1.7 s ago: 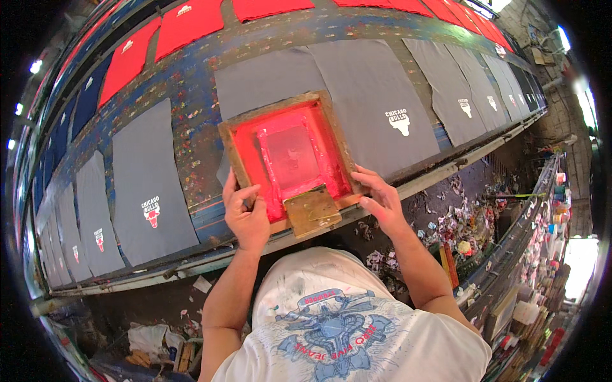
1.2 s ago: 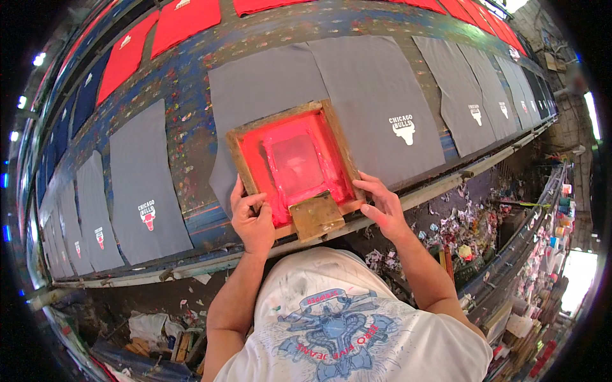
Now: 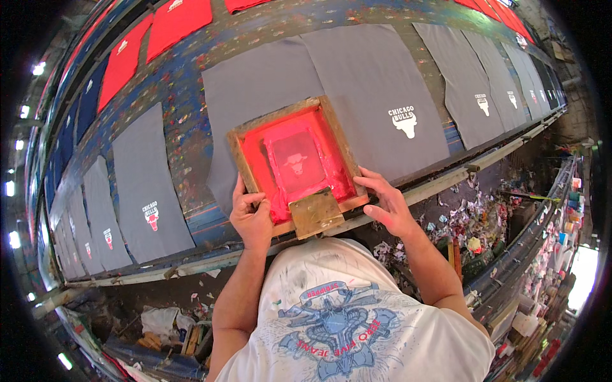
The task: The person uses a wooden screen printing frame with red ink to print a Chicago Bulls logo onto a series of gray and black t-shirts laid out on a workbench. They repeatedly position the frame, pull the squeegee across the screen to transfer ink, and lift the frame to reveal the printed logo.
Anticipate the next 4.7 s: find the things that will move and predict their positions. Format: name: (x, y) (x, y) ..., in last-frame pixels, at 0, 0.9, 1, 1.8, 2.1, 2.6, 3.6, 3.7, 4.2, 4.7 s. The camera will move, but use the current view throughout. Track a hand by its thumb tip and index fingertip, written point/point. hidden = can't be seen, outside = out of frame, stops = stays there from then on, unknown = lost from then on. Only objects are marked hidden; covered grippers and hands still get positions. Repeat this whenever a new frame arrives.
wooden screen printing frame with red ink: (296, 164) (294, 167) (294, 167) (295, 165) (297, 164) (294, 166) (293, 169) (293, 168) (293, 164) (312, 146)
small wooden squeegee: (316, 213) (310, 212) (310, 212) (306, 191) (288, 144) (298, 173) (311, 213) (311, 213) (313, 210) (334, 201)
left hand: (265, 197)/(262, 196) (263, 200)/(259, 202) (264, 199)/(261, 200) (260, 188)/(254, 169) (257, 185)/(253, 169) (256, 187)/(250, 170) (253, 196)/(242, 179) (255, 198)/(242, 180) (262, 203)/(257, 185) (271, 190)/(267, 176)
right hand: (364, 210)/(357, 179) (330, 226)/(315, 211) (321, 224)/(307, 209) (323, 201)/(303, 188) (311, 149)/(289, 139) (314, 181)/(291, 171) (354, 205)/(344, 180) (356, 203)/(348, 175) (357, 205)/(351, 179) (376, 196)/(375, 169)

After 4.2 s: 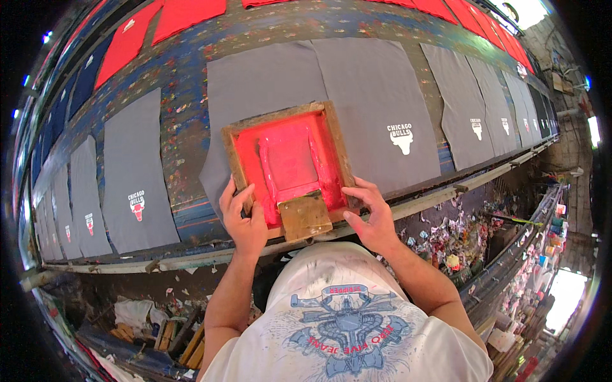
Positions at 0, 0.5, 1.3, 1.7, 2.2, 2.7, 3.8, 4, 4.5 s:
wooden screen printing frame with red ink: (289, 167) (311, 152) (395, 146) (395, 146) (388, 148) (387, 147) (388, 150) (389, 150) (390, 146)
small wooden squeegee: (305, 216) (328, 209) (409, 187) (409, 187) (415, 184) (417, 175) (406, 162) (408, 178) (411, 185)
left hand: (253, 203)/(250, 185) (265, 191)/(263, 177) (360, 172)/(360, 166) (361, 172)/(361, 168) (360, 173)/(360, 170) (360, 171)/(362, 171) (363, 175)/(365, 175) (362, 174)/(364, 174) (362, 169)/(365, 168)
right hand: (348, 214)/(345, 189) (368, 207)/(370, 181) (433, 187)/(434, 165) (434, 187)/(434, 165) (425, 205)/(423, 187) (425, 189)/(416, 174) (413, 171)/(401, 159) (415, 191)/(404, 179) (433, 172)/(440, 148)

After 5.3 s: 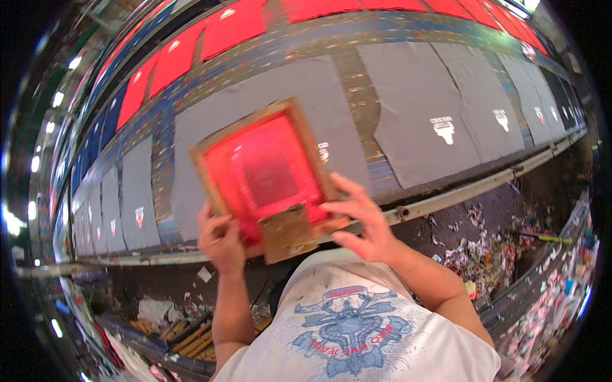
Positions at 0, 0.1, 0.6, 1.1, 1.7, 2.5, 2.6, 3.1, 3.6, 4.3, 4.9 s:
wooden screen printing frame with red ink: (269, 176) (251, 191) (231, 211) (255, 198) (431, 135) (439, 137) (439, 138) (438, 139) (428, 142) (441, 138) (440, 138)
small wooden squeegee: (288, 234) (269, 249) (248, 261) (267, 253) (452, 180) (456, 176) (457, 176) (457, 175) (457, 173) (460, 171) (436, 112)
left hand: (234, 220)/(229, 218) (216, 237)/(209, 234) (193, 249)/(198, 245) (221, 239)/(214, 232) (398, 165)/(402, 159) (409, 166)/(409, 164) (409, 167)/(409, 164) (407, 168)/(408, 165) (406, 165)/(406, 160) (420, 158)/(411, 137) (417, 153)/(408, 137)
right hand: (335, 237)/(324, 207) (320, 254)/(304, 226) (292, 269)/(271, 240) (316, 262)/(300, 230) (479, 177)/(472, 155) (484, 175)/(478, 154) (485, 175)/(478, 154) (482, 171)/(481, 152) (468, 187)/(463, 172) (473, 180)/(462, 166) (451, 118)/(438, 107)

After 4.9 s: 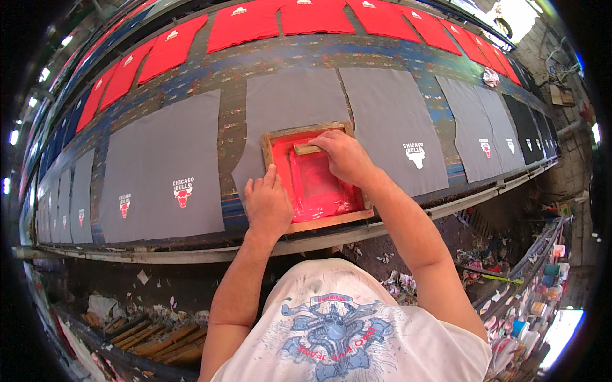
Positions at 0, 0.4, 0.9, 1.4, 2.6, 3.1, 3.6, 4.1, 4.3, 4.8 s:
wooden screen printing frame with red ink: (317, 176) (314, 178) (309, 177) (313, 177) (393, 158) (408, 161) (409, 162) (409, 163) (403, 164) (403, 164)
small wooden squeegee: (314, 148) (318, 186) (321, 218) (325, 220) (405, 200) (422, 199) (424, 199) (425, 197) (425, 197) (422, 190)
left hand: (283, 191)/(277, 174) (280, 193)/(273, 176) (275, 195)/(270, 176) (276, 203)/(271, 180) (358, 180)/(360, 172) (379, 183)/(379, 177) stops
right hand: (332, 154)/(313, 142) (326, 197)/(311, 186) (329, 234)/(315, 219) (360, 207)/(362, 183) (431, 195)/(431, 176) (444, 194)/(442, 177) (446, 195)/(442, 178) (445, 194)/(443, 176) (443, 199)/(447, 180) (432, 200)/(425, 185)

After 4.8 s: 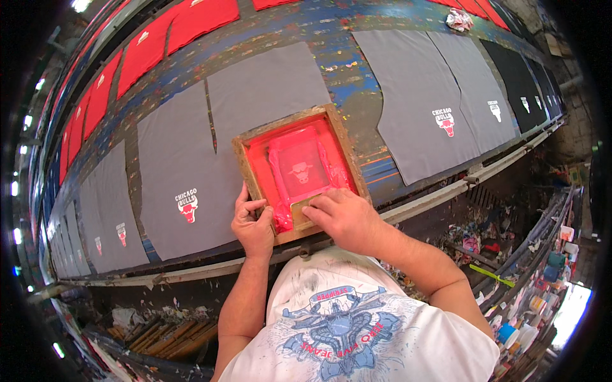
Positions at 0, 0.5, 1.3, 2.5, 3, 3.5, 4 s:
wooden screen printing frame with red ink: (300, 172) (302, 174) (302, 174) (289, 165) (192, 238) (181, 249) (248, 237)
small wooden squeegee: (315, 210) (314, 202) (309, 188) (309, 225) (218, 293) (202, 296) (254, 288)
left hand: (270, 205)/(264, 200) (269, 209)/(257, 185) (271, 208)/(259, 186) (247, 213)/(243, 204) (160, 286)/(157, 277) (158, 277)/(161, 277) (202, 251)/(197, 245)
right hand: (327, 226)/(309, 210) (330, 216)/(308, 202) (320, 203)/(300, 191) (353, 224)/(351, 194) (273, 305)/(242, 278) (237, 317)/(215, 290) (290, 316)/(294, 286)

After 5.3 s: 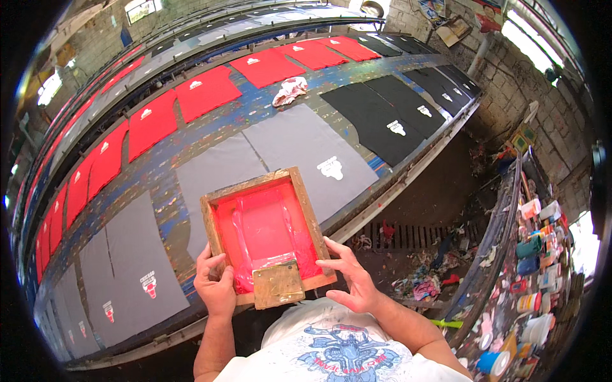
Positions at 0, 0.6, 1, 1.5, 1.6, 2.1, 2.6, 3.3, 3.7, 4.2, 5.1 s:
wooden screen printing frame with red ink: (266, 235) (295, 194) (329, 175) (331, 179) stops
small wooden squeegee: (277, 285) (317, 231) (353, 203) (358, 204) (358, 204) (358, 202) (356, 197) (353, 192) (324, 162) (343, 187) (357, 205)
left hand: (229, 267)/(224, 257) (264, 235)/(257, 224) (311, 207)/(308, 202) (316, 211)/(315, 207) (317, 211)/(315, 206) (318, 209)/(315, 207) (318, 210)/(315, 207) (319, 208)/(307, 193) (319, 206)/(308, 192) (318, 206)/(307, 192) (314, 212)/(304, 197)
right hand: (325, 295)/(318, 262) (356, 223)/(343, 199) (382, 188)/(370, 176) (384, 188)/(372, 176) (384, 188)/(372, 175) (383, 188)/(371, 175) (372, 201)/(360, 192) (367, 196)/(352, 187) (339, 159)/(322, 155) (353, 191)/(340, 186) (372, 188)/(363, 172)

